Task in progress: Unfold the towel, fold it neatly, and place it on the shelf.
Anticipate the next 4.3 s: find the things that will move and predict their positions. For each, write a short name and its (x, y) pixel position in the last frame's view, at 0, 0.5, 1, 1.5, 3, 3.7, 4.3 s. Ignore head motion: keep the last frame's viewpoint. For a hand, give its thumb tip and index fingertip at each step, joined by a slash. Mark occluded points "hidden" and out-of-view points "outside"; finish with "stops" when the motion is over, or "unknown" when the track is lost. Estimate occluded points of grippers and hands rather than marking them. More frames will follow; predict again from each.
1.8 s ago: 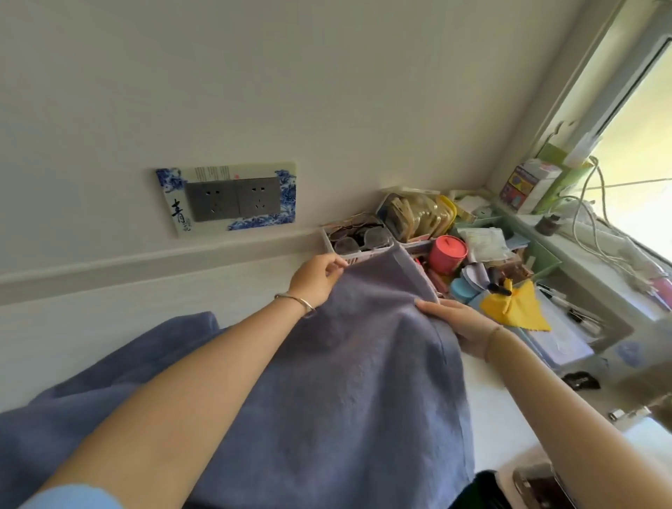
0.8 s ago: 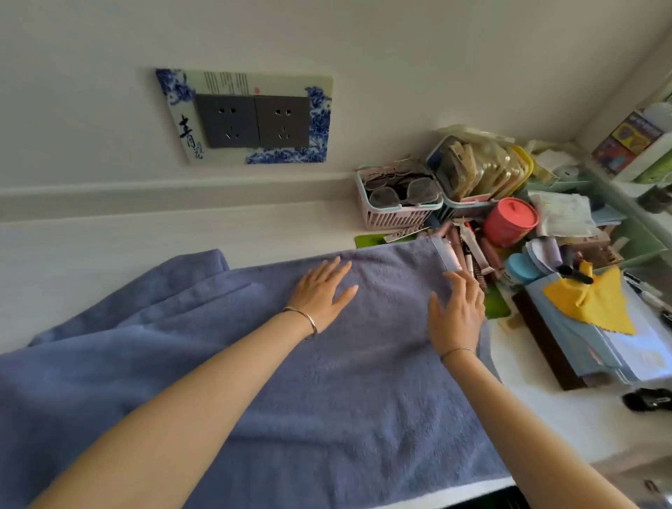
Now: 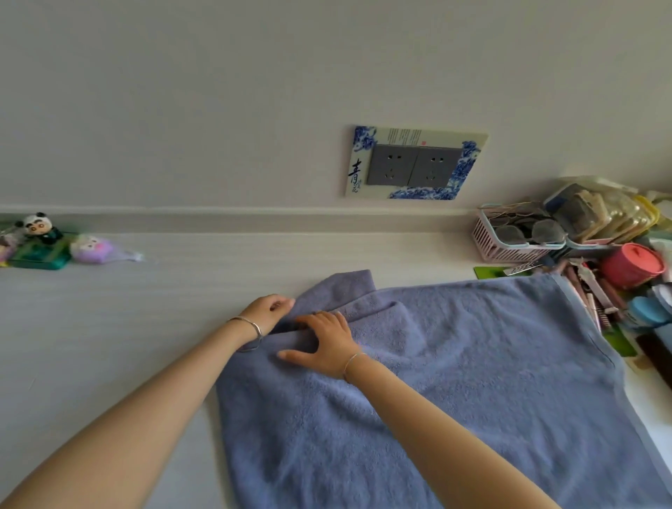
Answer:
purple-gray towel: (420, 383) (433, 393) (392, 390) (398, 390) (307, 435) (356, 402) (240, 429)
left hand: (293, 302)/(291, 306) (293, 304)/(283, 304) (242, 236)/(251, 232) (217, 341)/(197, 308) (38, 303)/(40, 341) (209, 369)/(197, 383) (46, 323)/(73, 314)
right hand: (278, 353)/(293, 320) (285, 374)/(306, 379) (414, 285)/(425, 313) (273, 346)/(285, 324) (122, 408)/(133, 401) (239, 341)/(251, 328) (182, 338)/(197, 334)

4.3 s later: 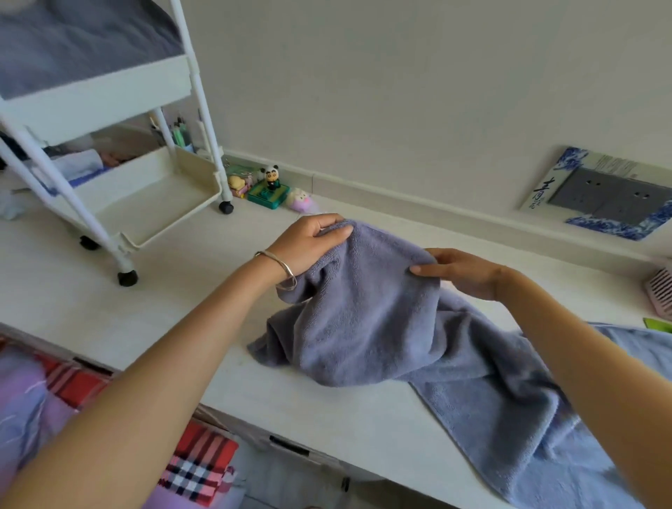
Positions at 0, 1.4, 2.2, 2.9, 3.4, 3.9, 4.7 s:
purple-gray towel: (452, 352) (393, 295) (366, 316) (380, 344) (415, 354) (473, 376) (510, 391)
left hand: (350, 228)/(361, 228) (278, 302)/(276, 300) (258, 300)/(247, 277) (320, 309)/(313, 283) (507, 402)/(497, 367) (620, 456)/(604, 415) (642, 448)/(624, 412)
right hand: (409, 272)/(406, 276) (297, 290)/(294, 290) (284, 306)/(291, 280) (417, 347)/(425, 322) (571, 422)/(596, 392) outside outside

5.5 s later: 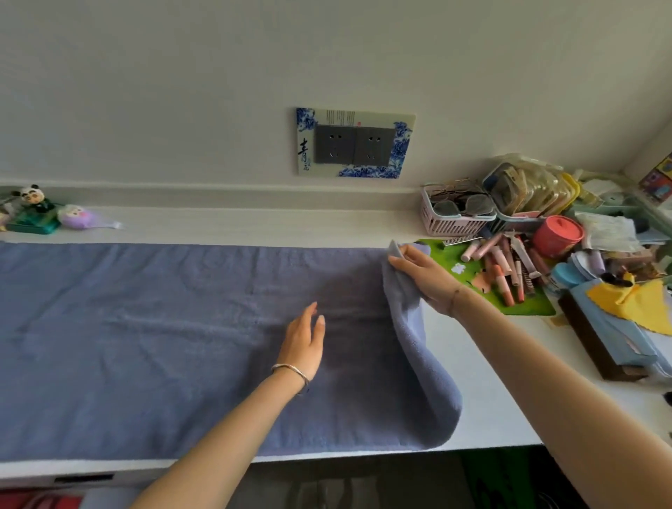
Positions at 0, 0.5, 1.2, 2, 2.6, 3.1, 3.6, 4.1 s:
purple-gray towel: (220, 346) (138, 338) (208, 332) (216, 335) (235, 340) (232, 330) (241, 314) (130, 271)
left hand: (320, 317)/(315, 301) (163, 332)/(165, 324) (262, 324)/(236, 312) (281, 333)/(276, 311) (242, 360)/(226, 340) (256, 346)/(248, 352) (239, 293)/(244, 287) (40, 245)/(63, 236)
right hand: (390, 261)/(391, 264) (241, 300)/(244, 295) (360, 302)/(363, 281) (315, 276)/(313, 261) (278, 265)/(280, 244) (275, 251)/(291, 249) (258, 187)/(256, 189) (109, 117)/(106, 117)

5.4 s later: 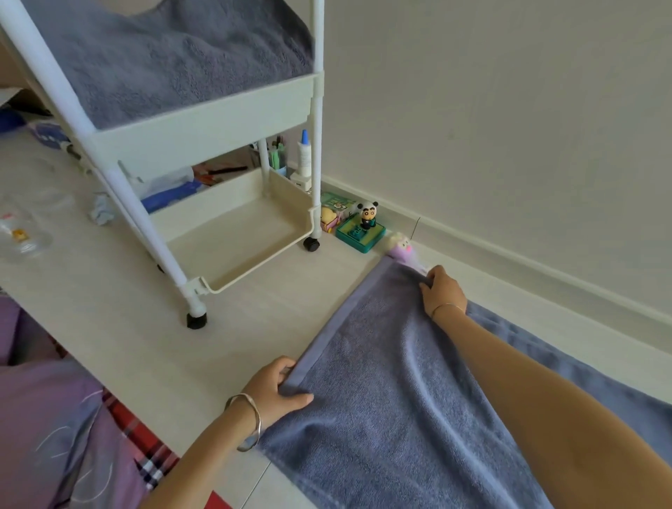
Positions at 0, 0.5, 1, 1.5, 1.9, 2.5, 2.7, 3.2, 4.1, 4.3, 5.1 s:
purple-gray towel: (430, 409) (480, 432) (503, 477) (507, 506) (505, 501) outside outside (443, 480) (446, 456) (444, 454) (433, 466)
left hand: (314, 398)/(305, 375) (310, 375)/(296, 345) outside/(367, 493) outside (367, 481)/(365, 428) (365, 442)/(354, 401) (373, 421)/(363, 375) (420, 327)/(413, 309) (456, 343)/(460, 325) (467, 374)/(468, 342) (552, 464)/(536, 406)
right hand: (426, 283)/(430, 280) (399, 334)/(407, 313) outside outside outside/(435, 502) outside/(436, 479) (472, 487)/(459, 421) (511, 366)/(512, 354) (533, 352)/(534, 345) (508, 387)/(506, 358) outside

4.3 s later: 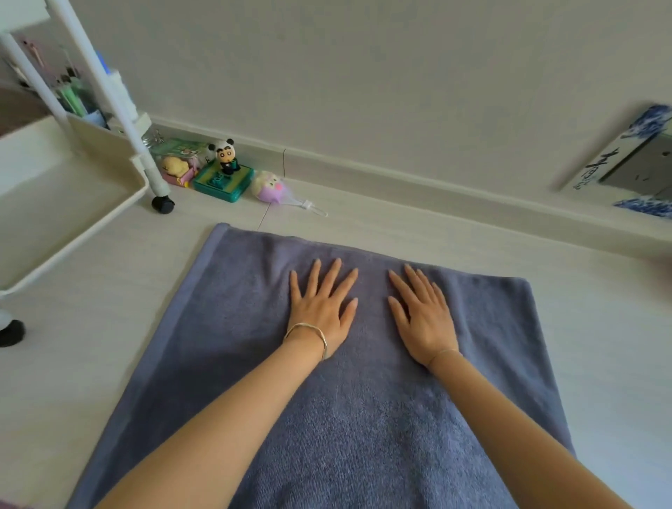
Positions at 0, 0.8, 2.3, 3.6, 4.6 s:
purple-gray towel: (346, 378) (337, 392) (420, 396) (445, 425) (313, 373)
left hand: (355, 297)/(354, 266) (432, 354)/(417, 308) (392, 373)/(363, 332) outside/(383, 424) (188, 400)/(211, 395)
right hand: (392, 298)/(391, 272) (534, 336)/(538, 350) (592, 462)/(596, 415) outside (224, 421)/(223, 404)

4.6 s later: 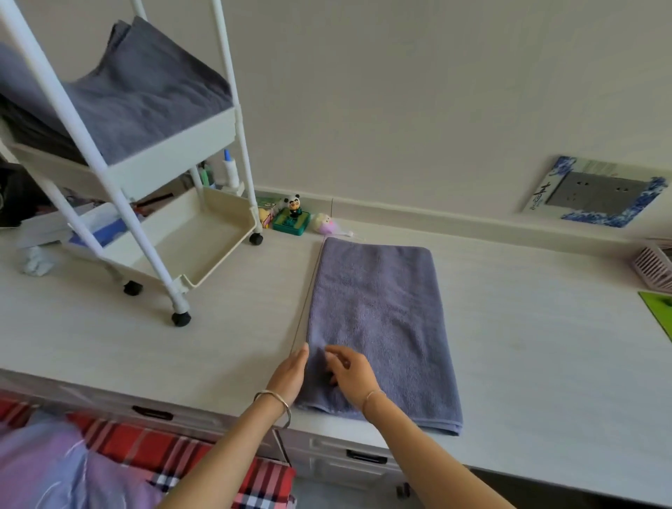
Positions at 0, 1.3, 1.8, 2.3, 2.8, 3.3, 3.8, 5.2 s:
purple-gray towel: (378, 325) (377, 333) (380, 342) (382, 340) (380, 330) (380, 335) (385, 326) (402, 343)
left hand: (306, 344)/(311, 350) (364, 321)/(360, 305) (365, 292)/(360, 276) (380, 307)/(369, 283) (371, 427)/(371, 374) (335, 431)/(371, 383) (349, 375)/(365, 361) (347, 325)/(342, 328)
right hand: (328, 356)/(323, 350) (400, 334)/(403, 324) (378, 292)/(378, 273) (424, 301)/(428, 282) (412, 417)/(410, 379) (400, 450)/(406, 394) (434, 410)/(438, 409) (462, 350)/(466, 358)

